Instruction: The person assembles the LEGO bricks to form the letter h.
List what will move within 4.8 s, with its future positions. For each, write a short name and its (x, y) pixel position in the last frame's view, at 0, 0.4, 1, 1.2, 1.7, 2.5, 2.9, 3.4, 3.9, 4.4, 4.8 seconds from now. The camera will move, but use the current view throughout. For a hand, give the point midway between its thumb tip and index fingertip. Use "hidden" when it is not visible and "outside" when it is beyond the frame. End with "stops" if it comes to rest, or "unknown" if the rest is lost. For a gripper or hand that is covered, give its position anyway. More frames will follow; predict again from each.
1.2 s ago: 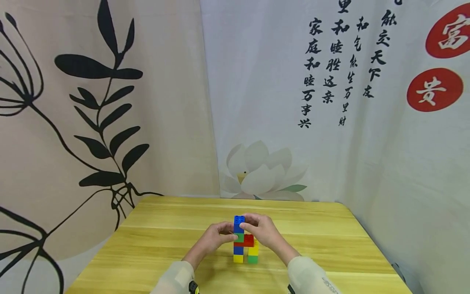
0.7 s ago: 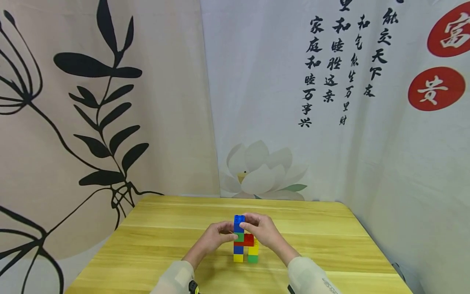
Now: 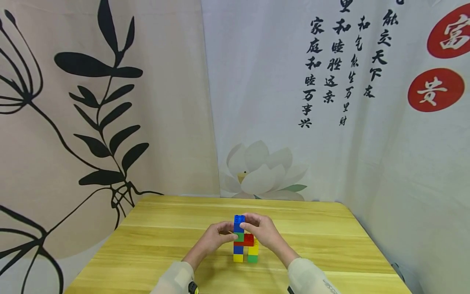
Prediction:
right hand: (236, 220) (238, 220) (250, 225) (252, 230) (251, 240) (251, 243) (251, 243) (251, 242) (251, 245) stops

